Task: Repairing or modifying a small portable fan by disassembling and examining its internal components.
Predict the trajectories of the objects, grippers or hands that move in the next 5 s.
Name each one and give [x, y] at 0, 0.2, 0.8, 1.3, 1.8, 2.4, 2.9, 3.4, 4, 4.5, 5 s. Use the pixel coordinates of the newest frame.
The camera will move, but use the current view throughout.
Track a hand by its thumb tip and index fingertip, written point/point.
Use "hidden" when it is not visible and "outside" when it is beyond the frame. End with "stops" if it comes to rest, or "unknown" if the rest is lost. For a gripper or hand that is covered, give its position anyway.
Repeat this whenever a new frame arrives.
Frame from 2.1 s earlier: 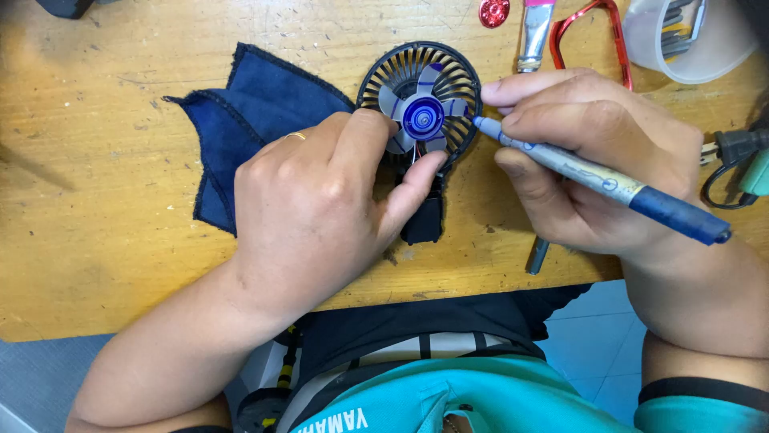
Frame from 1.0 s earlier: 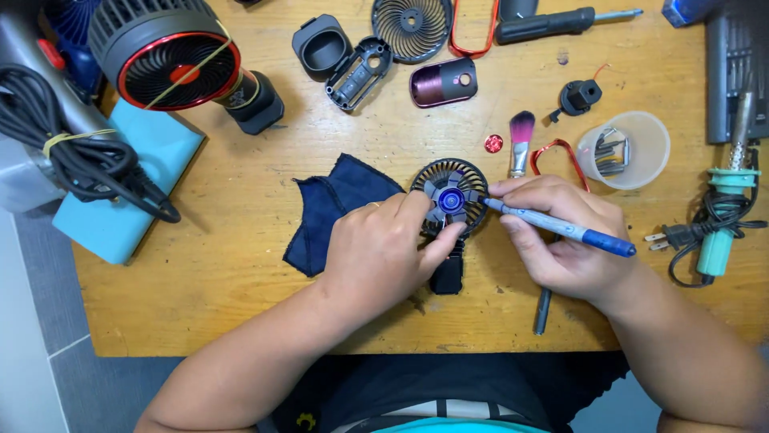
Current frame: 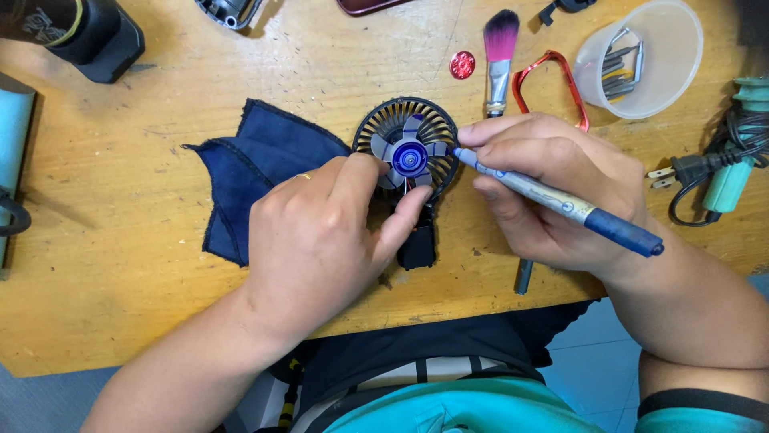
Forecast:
blue and grey marker pen: [556, 201] [552, 200] [553, 203] [560, 203] [561, 202] [565, 198] [558, 203] [589, 185] [579, 171] [572, 180] [569, 182]
left hand: [410, 183]/[367, 189] [409, 182]/[368, 185] [412, 183]/[367, 190] [412, 183]/[367, 189] [412, 182]/[365, 194] [412, 183]/[365, 196] [412, 183]/[365, 195] [409, 181]/[368, 181] [387, 168]/[373, 118] stops
right hand: [471, 176]/[484, 160] [469, 178]/[480, 159] [467, 180]/[478, 162] [469, 181]/[485, 168] [466, 181]/[482, 168] [471, 175]/[485, 162] [462, 184]/[479, 170] [489, 171]/[507, 154] [489, 157]/[514, 133] [475, 155]/[498, 139] [472, 154]/[493, 143]

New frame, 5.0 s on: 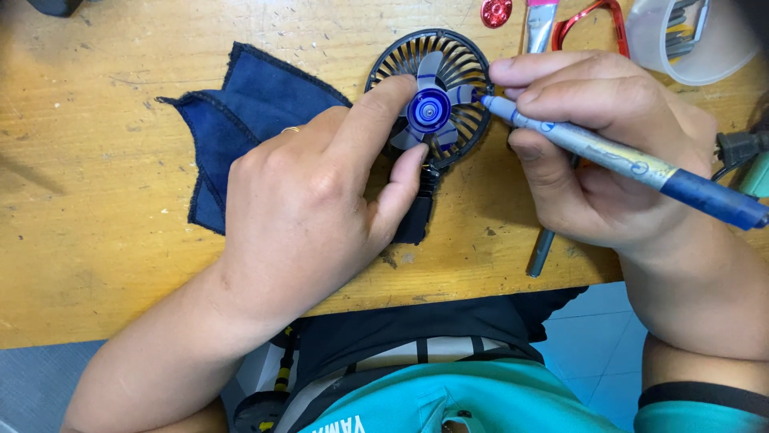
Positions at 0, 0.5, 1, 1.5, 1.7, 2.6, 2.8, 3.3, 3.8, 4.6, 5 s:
blue and grey marker pen: [621, 159] [624, 153] [624, 152] [625, 153] [631, 144] [625, 156] [627, 154] [644, 138] [629, 142] [615, 160] [614, 172]
left hand: [403, 135]/[397, 73] [401, 136]/[395, 76] [403, 135]/[396, 74] [404, 136]/[398, 74] [405, 137]/[398, 75] [404, 136]/[398, 74] [403, 137]/[400, 76] [391, 139]/[391, 40] [451, 141]/[363, 95] [405, 133]/[399, 79] [406, 131]/[397, 80]
right hand: [504, 121]/[532, 109] [512, 126]/[545, 111] [507, 124]/[543, 102] [507, 127]/[544, 102] [523, 126]/[561, 97] [513, 125]/[543, 110] [516, 126]/[546, 111] [554, 125]/[595, 87] [539, 137]/[574, 94] [512, 133]/[543, 114] [500, 140]/[528, 127]

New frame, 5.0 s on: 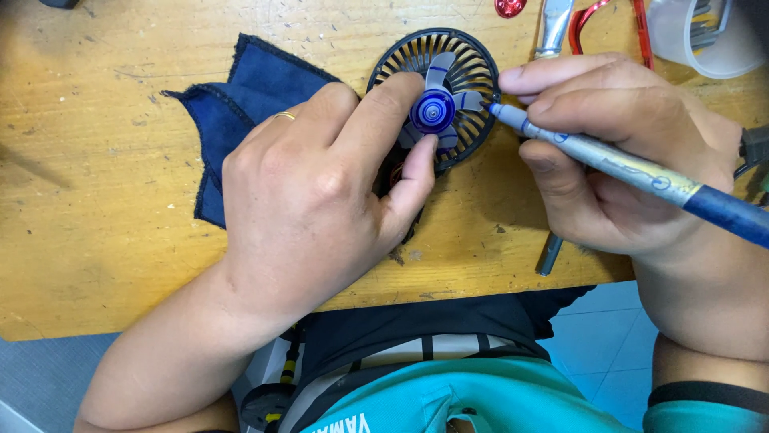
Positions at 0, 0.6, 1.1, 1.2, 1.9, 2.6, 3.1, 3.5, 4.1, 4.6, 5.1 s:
blue and grey marker pen: [631, 170] [628, 165] [623, 166] [622, 166] [624, 164] [623, 163] [626, 165] [627, 168] [628, 167] [657, 132] [635, 152]
left hand: [414, 126]/[405, 73] [414, 125]/[405, 75] [416, 125]/[407, 75] [416, 126]/[407, 76] [414, 128]/[405, 79] [415, 128]/[406, 79] [414, 128]/[405, 75] [415, 129]/[406, 77] [413, 127]/[404, 78] [381, 127]/[416, 50] [428, 127]/[406, 68]
right hand: [511, 135]/[541, 122] [513, 123]/[538, 115] [507, 125]/[537, 115] [506, 127]/[535, 116] [514, 132]/[536, 123] [510, 135]/[537, 120] [506, 131]/[537, 116] [507, 134]/[542, 119] [509, 136]/[536, 120] [565, 116]/[599, 81] [523, 133]/[562, 101]

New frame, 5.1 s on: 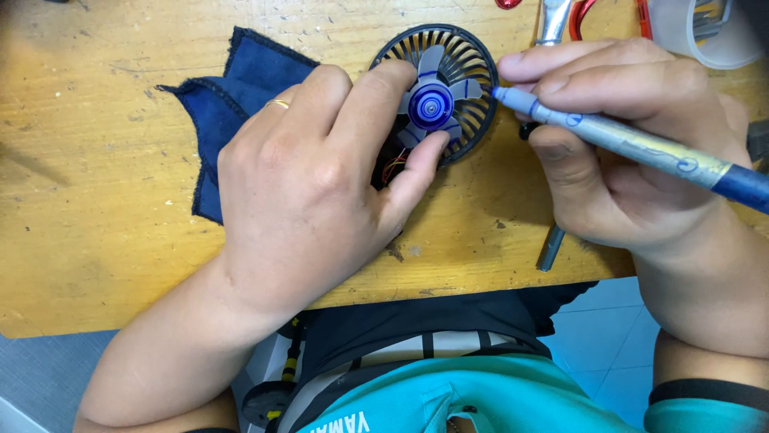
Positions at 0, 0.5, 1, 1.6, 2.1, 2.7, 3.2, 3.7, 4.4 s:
blue and grey marker pen: [634, 144] [630, 164] [621, 167] [617, 169] [620, 164] stops
right hand: [521, 125]/[561, 92] [508, 133]/[539, 117] [501, 132]/[529, 122] [494, 132]/[527, 127] [499, 129]/[529, 119] [498, 130]/[529, 121] [508, 124]/[535, 112] [506, 130]/[529, 119] [501, 132]/[531, 116]

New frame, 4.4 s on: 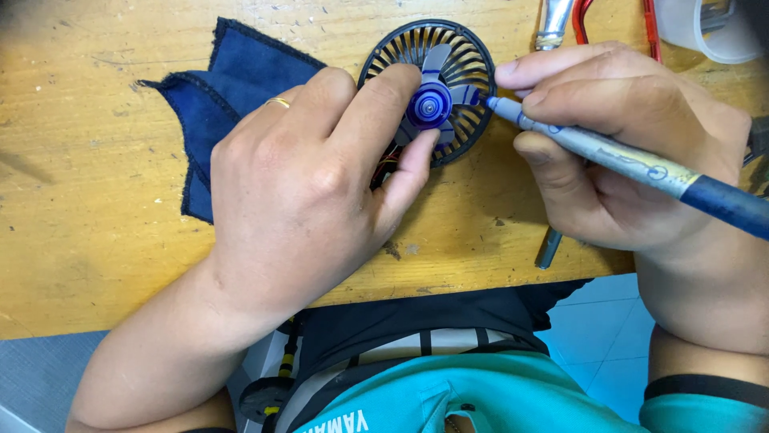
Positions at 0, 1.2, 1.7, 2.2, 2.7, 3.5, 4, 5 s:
blue and grey marker pen: [628, 162] [626, 170] [633, 164] [628, 176] [652, 155] [650, 149] [638, 163] [624, 176]
right hand: [504, 129]/[534, 113] [501, 130]/[529, 124] [507, 132]/[537, 112] [496, 136]/[525, 119] [535, 125]/[568, 104] [533, 133]/[567, 99] [513, 131]/[540, 114] [491, 141]/[520, 126]

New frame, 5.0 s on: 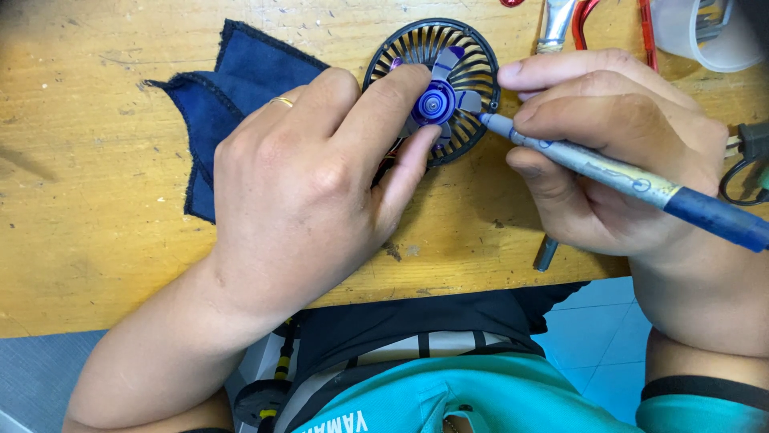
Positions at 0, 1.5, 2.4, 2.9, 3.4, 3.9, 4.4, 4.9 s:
right hand: [492, 143]/[520, 129] [507, 136]/[535, 128] [509, 132]/[540, 116] [505, 135]/[538, 123] [501, 139]/[531, 130] [492, 139]/[522, 134] [499, 141]/[530, 129] [497, 137]/[529, 121]

